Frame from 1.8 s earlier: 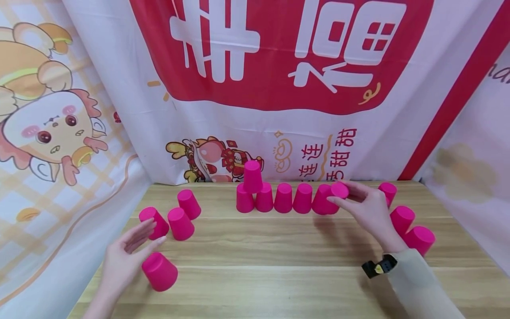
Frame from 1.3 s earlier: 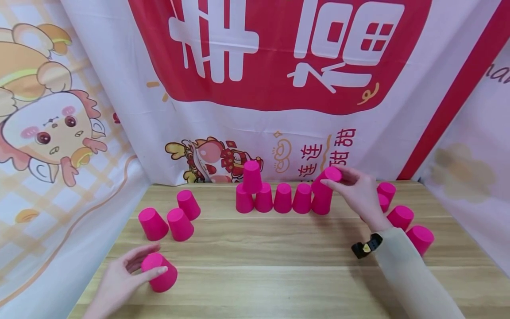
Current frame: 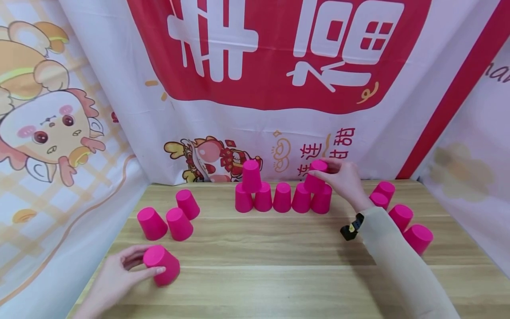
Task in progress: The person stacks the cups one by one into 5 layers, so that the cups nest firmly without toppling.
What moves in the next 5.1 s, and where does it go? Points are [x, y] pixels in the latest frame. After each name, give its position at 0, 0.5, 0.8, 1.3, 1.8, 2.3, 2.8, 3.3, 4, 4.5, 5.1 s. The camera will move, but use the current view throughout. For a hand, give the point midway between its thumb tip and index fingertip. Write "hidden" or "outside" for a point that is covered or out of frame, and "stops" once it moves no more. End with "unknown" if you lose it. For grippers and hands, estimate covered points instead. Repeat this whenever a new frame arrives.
pink plastic cup: [162, 265] [193, 248] [210, 241] [234, 228] [250, 209] [258, 193] [268, 164] [269, 144] [269, 168] [271, 175] [273, 175]
left hand: [158, 253] [188, 239] [205, 231] [230, 218] [244, 201] [250, 184] [259, 158] [263, 136] [266, 158] [270, 165] [271, 164]
right hand: [311, 164] [311, 164] [311, 165] [320, 168] [346, 181] [383, 189] [402, 199] [399, 208] [398, 207] [396, 209] [406, 201]

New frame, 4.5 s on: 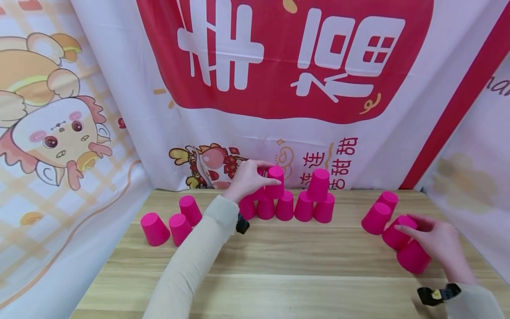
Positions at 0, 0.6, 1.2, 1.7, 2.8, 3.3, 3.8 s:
pink plastic cup: [399, 232] [411, 224] [416, 204] [389, 195] [324, 200] [311, 174] [304, 163]
left hand: [273, 173] [274, 172] [266, 164] [250, 171] [207, 203] [186, 206] [182, 215]
right hand: [400, 219] [409, 212] [418, 191] [394, 184] [324, 189] [315, 166] [304, 153]

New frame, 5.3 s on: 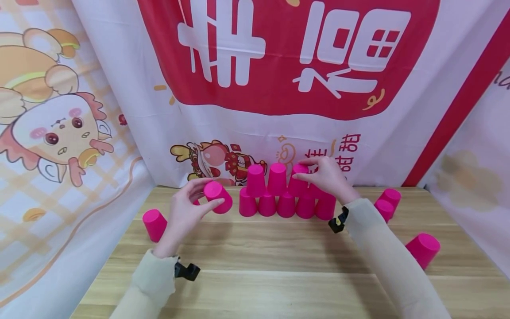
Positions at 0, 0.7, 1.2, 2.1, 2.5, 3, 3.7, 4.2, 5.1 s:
pink plastic cup: [218, 198] [248, 174] [257, 162] [266, 153] stops
pink plastic cup: [422, 251] [422, 251] [422, 251] [422, 251] [422, 251] [422, 251] [421, 252] [420, 245] [385, 223]
left hand: [213, 188] [241, 164] [252, 152] [261, 140] [263, 142] [262, 142] [261, 143] [257, 145] [215, 179]
right hand: [292, 168] [293, 168] [300, 168] [344, 191] [387, 202] [414, 230] [416, 241] [417, 234] [382, 215]

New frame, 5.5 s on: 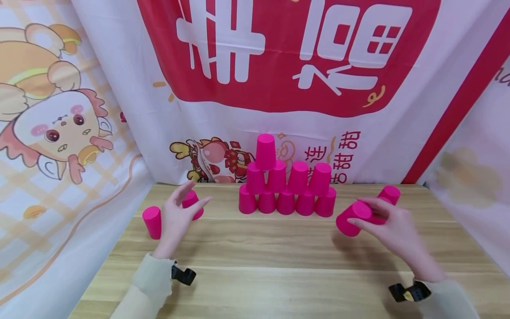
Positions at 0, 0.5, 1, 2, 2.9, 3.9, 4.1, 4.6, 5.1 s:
pink plastic cup: [353, 218] [331, 198] [327, 166] [315, 151] stops
pink plastic cup: [192, 205] [192, 205] [191, 204] [193, 204] [215, 177] [268, 159] [273, 148] [274, 116] [284, 132]
left hand: [197, 188] [189, 193] [187, 194] [188, 196] [208, 169] [260, 152] [263, 140] [265, 109] [277, 124]
right hand: [350, 209] [329, 189] [328, 156] [312, 136] [311, 138] [331, 150] [338, 153] [360, 161] [374, 172]

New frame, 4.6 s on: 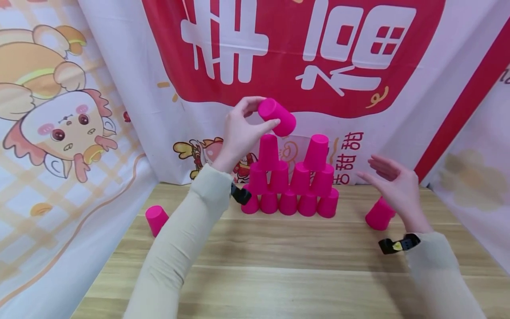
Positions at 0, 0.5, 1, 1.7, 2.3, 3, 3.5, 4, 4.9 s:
pink plastic cup: [277, 117] [286, 132] [292, 146] [291, 151] stops
pink plastic cup: [379, 215] [379, 215] [379, 215] [379, 215] [387, 217] [386, 217] [386, 217] [383, 219] [368, 198]
left hand: [268, 109] [280, 124] [288, 137] [288, 141] [283, 132] [247, 135] [233, 160] [220, 190] [192, 208]
right hand: [362, 161] [377, 173] [378, 186] [378, 195] [384, 202] [383, 206] [381, 209] [376, 217] [361, 196]

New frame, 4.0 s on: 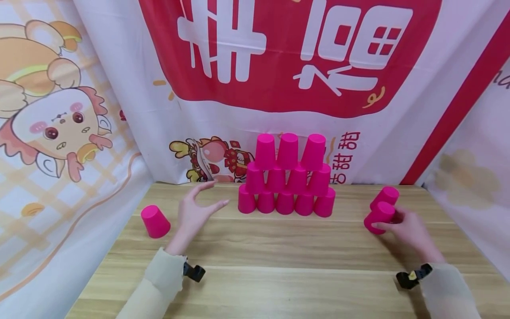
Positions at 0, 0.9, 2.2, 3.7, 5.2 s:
pink plastic cup: [379, 218] [364, 197] [335, 117] [306, 120] [306, 121]
pink plastic cup: [155, 222] [155, 222] [155, 222] [208, 145] [276, 120]
left hand: [217, 190] [189, 207] [152, 216] [205, 142] [272, 118]
right hand: [372, 217] [357, 195] [327, 116] [303, 117] [335, 131]

